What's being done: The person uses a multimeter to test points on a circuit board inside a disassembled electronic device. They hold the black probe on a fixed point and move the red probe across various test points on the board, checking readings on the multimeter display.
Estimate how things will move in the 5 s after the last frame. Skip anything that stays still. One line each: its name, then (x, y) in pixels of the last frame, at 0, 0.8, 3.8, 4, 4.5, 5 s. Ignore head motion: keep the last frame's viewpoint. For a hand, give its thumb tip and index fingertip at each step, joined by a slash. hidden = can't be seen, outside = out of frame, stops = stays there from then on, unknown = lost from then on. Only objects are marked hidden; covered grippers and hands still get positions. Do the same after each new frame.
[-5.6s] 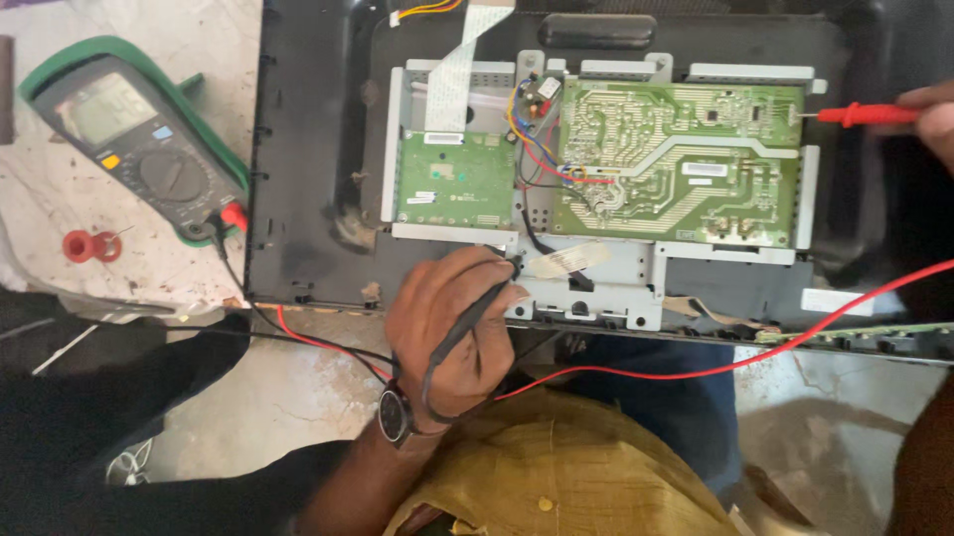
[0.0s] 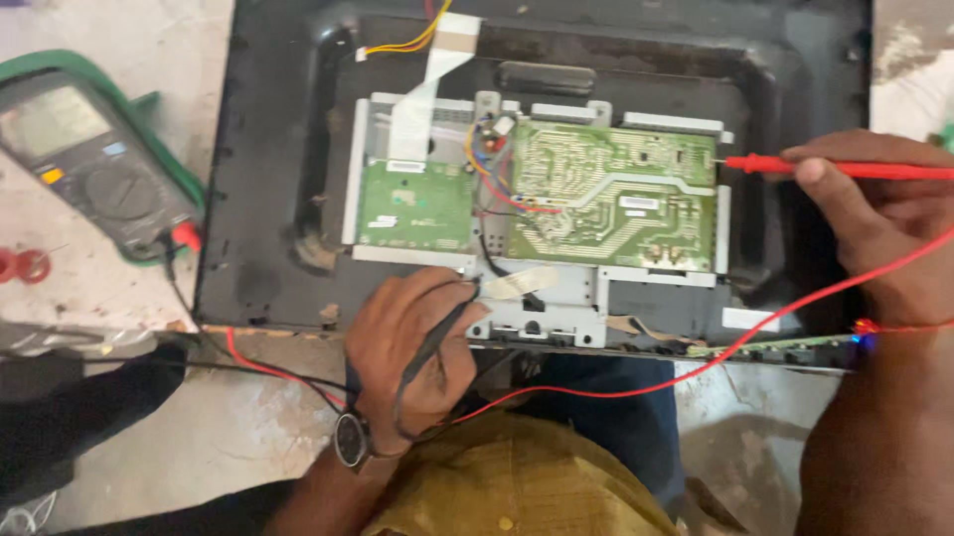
red multimeter probe: (842, 168) (856, 169) hidden (851, 179) (884, 126) (814, 93)
black multimeter probe: (435, 335) (434, 335) (445, 357) (442, 339) stops
left hand: (454, 311)/(469, 299) (462, 309)/(471, 295) (480, 319)/(470, 304) (462, 318)/(476, 304) (459, 315)/(481, 301) (466, 311)/(477, 303)

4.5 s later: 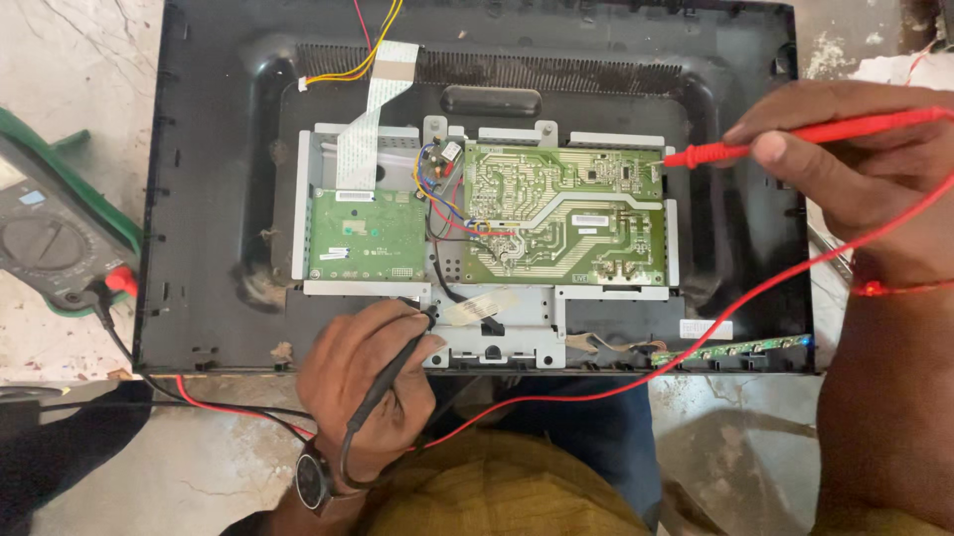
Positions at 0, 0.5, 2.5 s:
red multimeter probe: (790, 137) (726, 108) (644, 150)
left hand: (406, 343)/(426, 329) (412, 340)/(422, 330) (424, 347)/(400, 336)
right hand: (761, 145)/(757, 134) (691, 121)/(688, 126) (575, 109)/(578, 119)

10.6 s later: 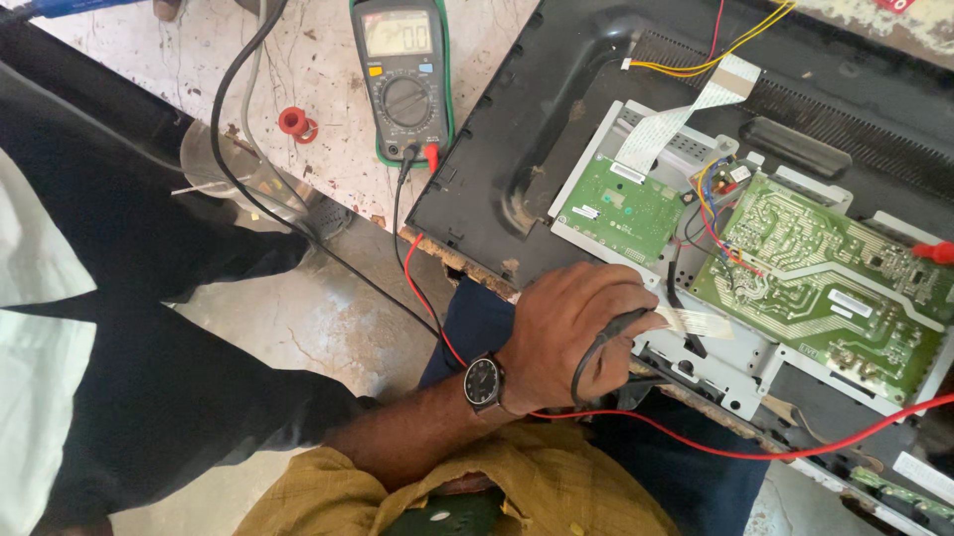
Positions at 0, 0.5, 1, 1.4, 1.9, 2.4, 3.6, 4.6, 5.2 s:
black multimeter probe: (608, 332) (611, 348) (614, 345) (613, 333) (611, 332) (612, 334) (582, 319) stops
left hand: (637, 325)/(645, 301) (657, 329)/(646, 304) (658, 325)/(651, 303) (652, 311)/(661, 301) (642, 312)/(659, 301) (643, 313)/(659, 302) (628, 304)/(622, 298) (638, 299)/(624, 294) (644, 301)/(629, 292)

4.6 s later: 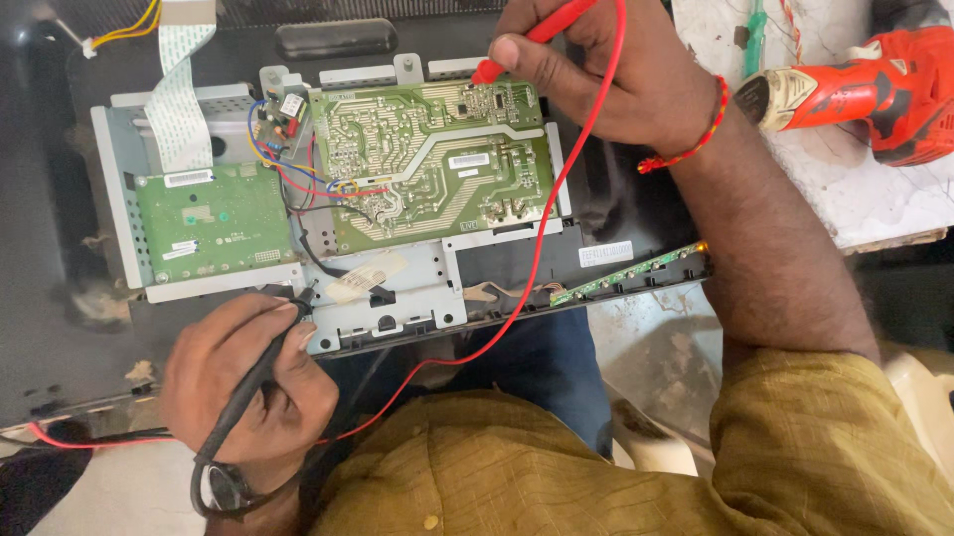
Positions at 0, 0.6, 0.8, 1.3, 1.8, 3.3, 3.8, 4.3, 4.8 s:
red multimeter probe: (537, 33) (535, 37) (531, 39) (538, 45) (545, 50) (723, 221) (723, 227) (836, 243) (690, 266)
black multimeter probe: (250, 381) (249, 383) (251, 384) (276, 400) (258, 403) (265, 356) (261, 362) stops
left hand: (300, 315)/(285, 318) (300, 316)/(281, 317) (300, 323)/(289, 314) (307, 346)/(273, 345) (288, 344)/(267, 342) (313, 307)/(300, 304) stops

